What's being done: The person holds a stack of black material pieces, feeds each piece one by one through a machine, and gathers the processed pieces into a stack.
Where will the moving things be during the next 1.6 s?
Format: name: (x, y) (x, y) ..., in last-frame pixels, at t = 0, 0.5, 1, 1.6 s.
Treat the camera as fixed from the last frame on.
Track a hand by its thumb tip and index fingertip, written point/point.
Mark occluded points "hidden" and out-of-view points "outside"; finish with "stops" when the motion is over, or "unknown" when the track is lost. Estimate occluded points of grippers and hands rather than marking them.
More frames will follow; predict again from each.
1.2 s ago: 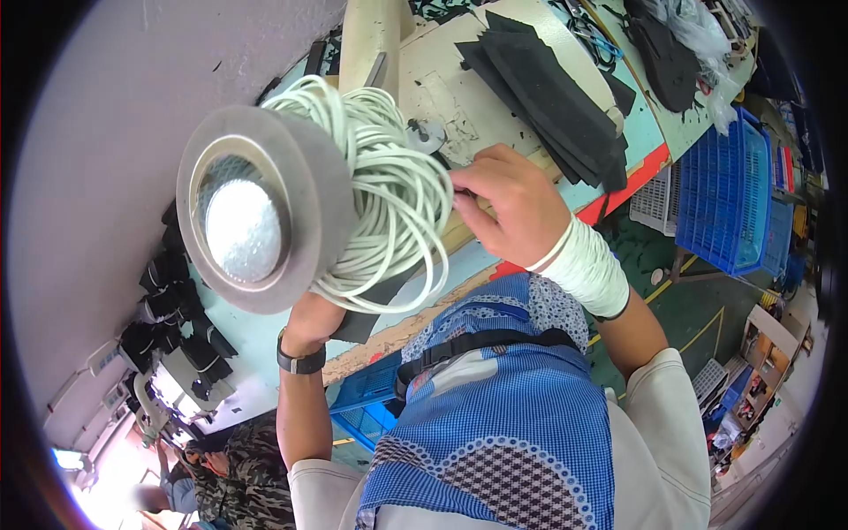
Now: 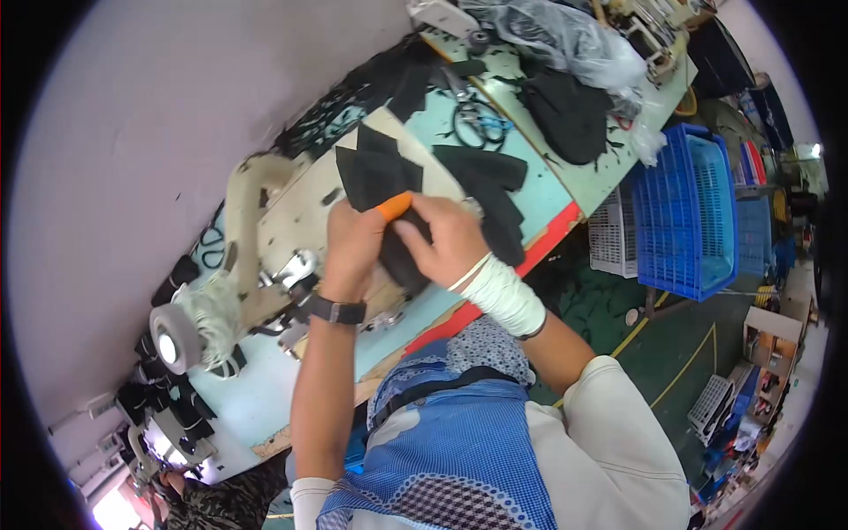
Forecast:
large stack of black material pieces: (388, 212) (436, 225) (434, 331) (381, 377)
small stack of black material pieces: (492, 196) (483, 200) (479, 219) (451, 384)
left hand: (402, 199)/(403, 196) (460, 238)/(431, 197) (423, 362)/(414, 313) (348, 389)/(372, 336)
right hand: (402, 225)/(411, 200) (483, 212)/(506, 170) (476, 244)/(488, 214) (438, 404)/(403, 337)

